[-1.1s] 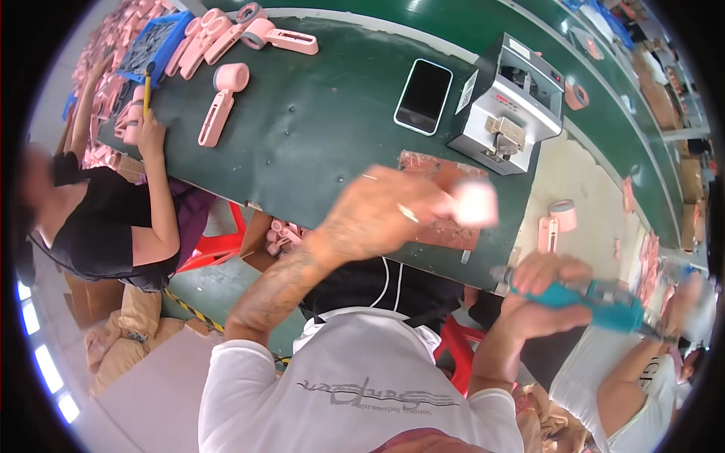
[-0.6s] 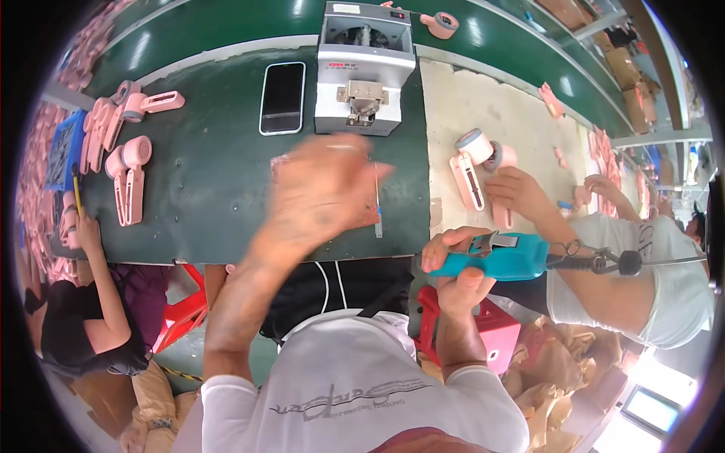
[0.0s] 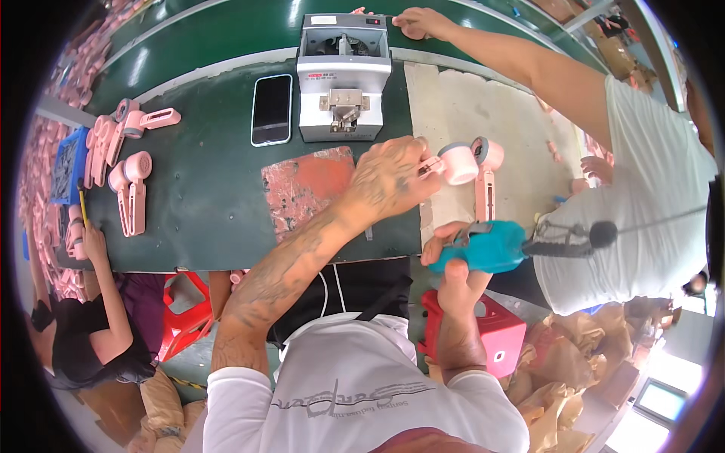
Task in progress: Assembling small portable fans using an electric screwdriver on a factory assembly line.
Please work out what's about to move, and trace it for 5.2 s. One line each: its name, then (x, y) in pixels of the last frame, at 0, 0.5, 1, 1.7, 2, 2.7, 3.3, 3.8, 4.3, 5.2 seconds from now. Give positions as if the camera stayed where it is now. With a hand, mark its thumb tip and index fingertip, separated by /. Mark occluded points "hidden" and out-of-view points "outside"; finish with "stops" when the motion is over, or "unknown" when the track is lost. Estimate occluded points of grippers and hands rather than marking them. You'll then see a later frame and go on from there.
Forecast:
pink portable fan: (439, 165) (353, 192) (337, 176) (342, 171) (328, 173) (361, 184) (351, 189) (345, 192) (348, 194) (361, 187)
teal electric screwdriver: (481, 248) (417, 163) (397, 54) (411, 99) (426, 105) (476, 130) (474, 176) (486, 240) (487, 240) (448, 84)
left hand: (433, 175)/(421, 159) (329, 183)/(336, 170) (353, 193)/(346, 168) (358, 189)/(344, 168) (357, 194)/(350, 173) (375, 195)/(368, 167) (356, 206)/(351, 185) (338, 209)/(335, 191) (340, 209)/(334, 188) (353, 177)/(350, 168)
right hand: (454, 265)/(442, 229) (403, 178)/(386, 160) (363, 52)/(357, 55) (371, 104)/(363, 99) (366, 125)/(383, 114) (478, 122)/(441, 106) (494, 197)/(436, 140) (527, 333)/(464, 208) (524, 329)/(454, 204) (423, 70)/(391, 65)

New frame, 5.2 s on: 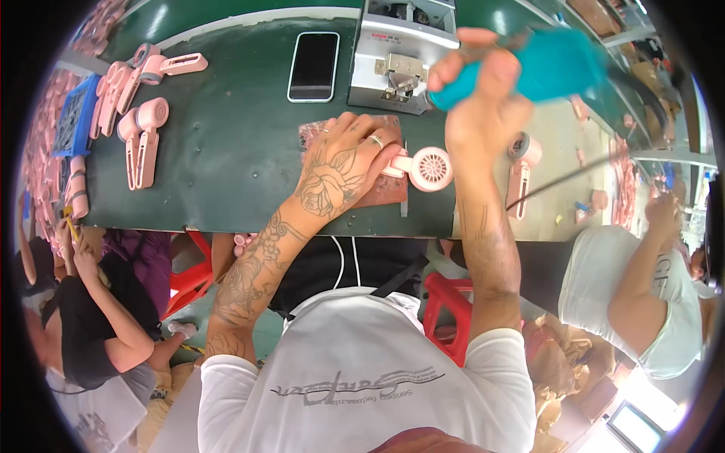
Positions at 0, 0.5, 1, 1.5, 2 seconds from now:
pink portable fan: (408, 165) (401, 154) (397, 150) (397, 149) (403, 174)
teal electric screwdriver: (519, 71) (452, 30) (483, 116) (482, 116) (517, 247)
left hand: (389, 152)/(385, 142) (383, 163)/(390, 141) (382, 159)/(387, 136) (382, 159)/(385, 136) (382, 188)/(384, 162)
right hand: (501, 52)/(453, 38) (412, 23)/(403, 32) (459, 124)/(428, 98) (448, 119)/(430, 117) (535, 286)/(485, 212)

